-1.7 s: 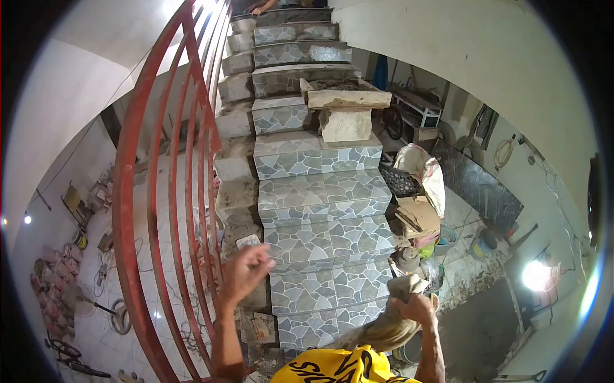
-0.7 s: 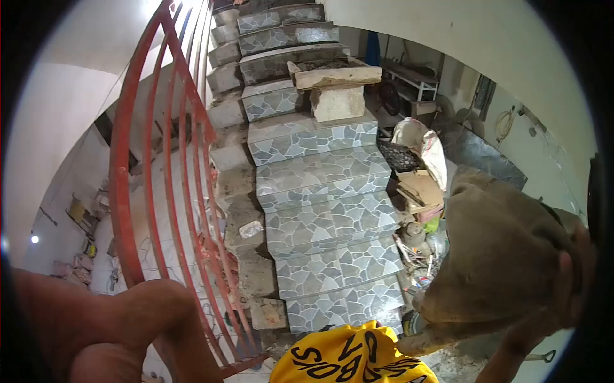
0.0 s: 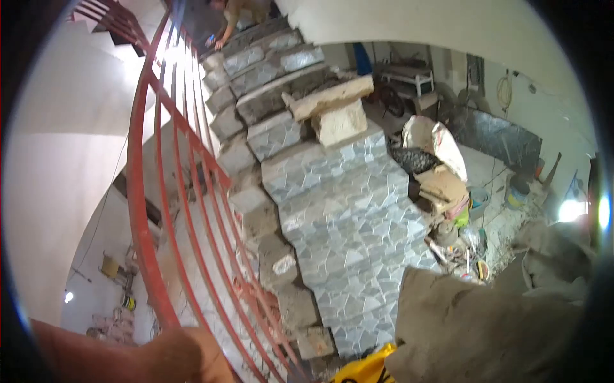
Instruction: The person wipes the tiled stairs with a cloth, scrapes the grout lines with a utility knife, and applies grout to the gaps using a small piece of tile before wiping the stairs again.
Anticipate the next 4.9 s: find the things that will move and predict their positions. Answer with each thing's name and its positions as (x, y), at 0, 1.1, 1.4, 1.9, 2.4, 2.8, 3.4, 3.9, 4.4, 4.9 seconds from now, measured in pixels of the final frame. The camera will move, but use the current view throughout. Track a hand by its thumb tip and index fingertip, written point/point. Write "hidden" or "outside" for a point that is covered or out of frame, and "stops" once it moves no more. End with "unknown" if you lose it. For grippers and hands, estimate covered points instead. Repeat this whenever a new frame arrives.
dirty beige cloth: (485, 321) (455, 264) (437, 244) (440, 273) (419, 205) (387, 219) (292, 260) (370, 231) (332, 253) (375, 243)
left hand: (91, 351)/(53, 287) (198, 286)/(176, 234) (267, 285)/(226, 226) (371, 264)/(366, 254) (394, 252)/(396, 248) (369, 269)/(369, 267) (354, 227)/(352, 222) (362, 224)/(359, 214) (359, 218)/(355, 209) (371, 228)/(370, 218)
right hand: (516, 244)/(525, 207) (473, 214)/(476, 183) (458, 205)/(457, 190) (453, 246)/(447, 247) (423, 188)/(424, 189) (384, 232)/(388, 216) (290, 272)/(290, 270) (386, 207)/(383, 201) (314, 257)/(315, 254) (381, 248)/(380, 235)

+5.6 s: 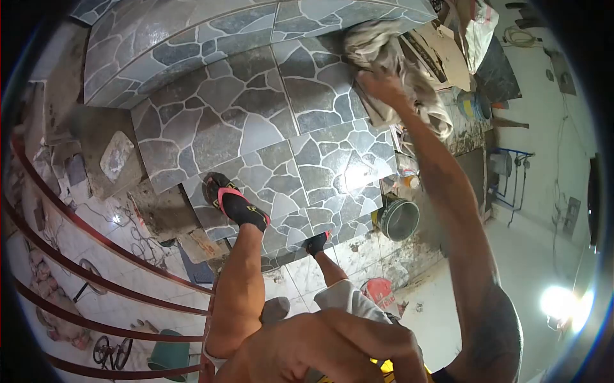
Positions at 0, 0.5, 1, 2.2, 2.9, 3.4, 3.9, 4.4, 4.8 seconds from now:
dirty beige cloth: (395, 72) (306, 104) (445, 184) (175, 224) (351, 154) (237, 212) (234, 194) (442, 195) (358, 136)
left hand: outside outside (458, 330)/(449, 325) (346, 268)/(347, 263) (348, 273)/(346, 268) (347, 273)/(345, 269) (350, 269)/(351, 262) (351, 269)/(352, 264) (350, 271)/(349, 268)
right hand: (369, 75)/(385, 69) (287, 140)/(285, 123) (473, 173)/(473, 161) (161, 252)/(162, 239) (340, 162)/(358, 145) (240, 237)/(228, 221) (259, 216)/(241, 196) (447, 179)/(449, 174) (351, 126)/(352, 122)

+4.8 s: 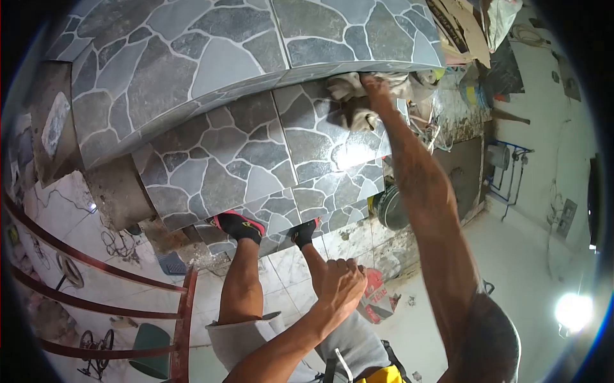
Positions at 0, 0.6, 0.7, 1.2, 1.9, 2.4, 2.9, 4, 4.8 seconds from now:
dirty beige cloth: (365, 98) (348, 144) (394, 112) (195, 206) (434, 215) (239, 134) (116, 249) hidden hidden
left hand: (354, 278)/(352, 274) (356, 268)/(357, 263) (355, 270)/(357, 263) (362, 284)/(364, 278) (364, 269)/(363, 267) (371, 274)/(373, 262) (356, 254)/(355, 236) (187, 341)/(185, 321) unknown
right hand: (356, 85)/(357, 81) (388, 160)/(387, 122) (406, 115)/(404, 109) (202, 202)/(204, 182) (449, 212)/(448, 214) (202, 164)/(209, 159) (151, 271)/(131, 239) unknown

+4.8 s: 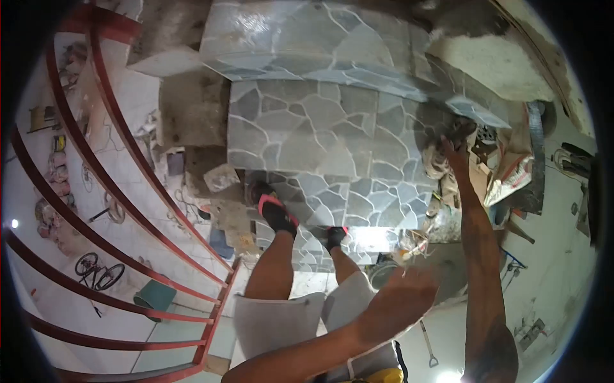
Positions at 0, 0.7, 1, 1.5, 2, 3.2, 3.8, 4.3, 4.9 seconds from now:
dirty beige cloth: (446, 148) (166, 152) (373, 141) (302, 135) (315, 125) (367, 149) (365, 150) (374, 155) (359, 144)
left hand: (419, 300)/(427, 282) (391, 288)/(391, 281) (397, 286)/(395, 282) (400, 299)/(402, 291) (397, 293)/(396, 286) (395, 276)/(395, 268) (400, 279)/(401, 266) (398, 276)/(398, 266) (405, 278)/(406, 267)
right hand: (442, 141)/(462, 140) (166, 147)/(167, 140) (400, 169)/(398, 139) (273, 169)/(270, 146) (333, 153)/(331, 128) (369, 172)/(356, 153) (359, 168)/(349, 153) (365, 173)/(357, 159) (340, 153)/(332, 140)

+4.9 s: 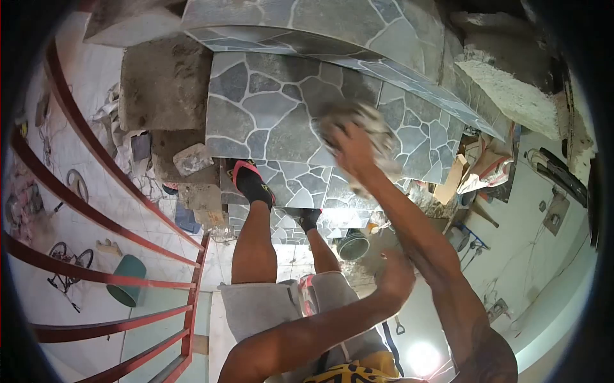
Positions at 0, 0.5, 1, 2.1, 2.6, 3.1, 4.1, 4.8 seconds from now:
dirty beige cloth: (360, 139) (411, 164) (296, 125) (374, 127) (372, 136) (371, 139) (406, 156) (424, 143)
left hand: (397, 277)/(397, 265) (383, 272)/(380, 264) (394, 271)/(403, 265) (392, 274)/(386, 270) (387, 275)/(382, 268) (392, 277)/(388, 267) (393, 273)/(389, 267) (197, 177)/(187, 164)
right hand: (337, 146)/(331, 131) (410, 176)/(411, 168) (282, 143)/(275, 132) (374, 146)/(374, 127) (380, 128)/(378, 123) (375, 128)/(378, 114) (432, 149)/(440, 144) (409, 157)/(410, 137)

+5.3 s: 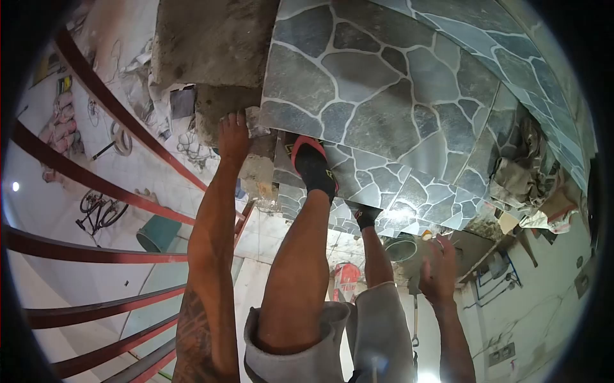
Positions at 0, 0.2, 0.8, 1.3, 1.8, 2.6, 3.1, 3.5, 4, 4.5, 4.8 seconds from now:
small grout-smeared tile piece: (251, 123) (254, 121) (268, 200) (476, 245) (486, 220) (492, 214) (484, 191) (489, 183) (489, 198) (524, 139) (520, 142)
left hand: (254, 137)/(241, 112) (252, 135)/(241, 113) (260, 203)/(253, 189) (468, 288)/(455, 250) (479, 301)/(493, 279) (485, 291)/(499, 275) (485, 292)/(494, 280) (488, 286)/(500, 274) (488, 288)/(499, 274) (489, 288)/(496, 280) (490, 286)/(497, 281)
right hand: (427, 261)/(432, 242) (423, 259)/(428, 242) (319, 296)/(333, 254) (450, 248)/(443, 239) (477, 252)/(473, 223) (481, 249)/(479, 223) (480, 199)/(477, 185) (487, 183)/(483, 171) (487, 216)/(480, 196) (522, 155)/(513, 151) (513, 162)/(504, 158)

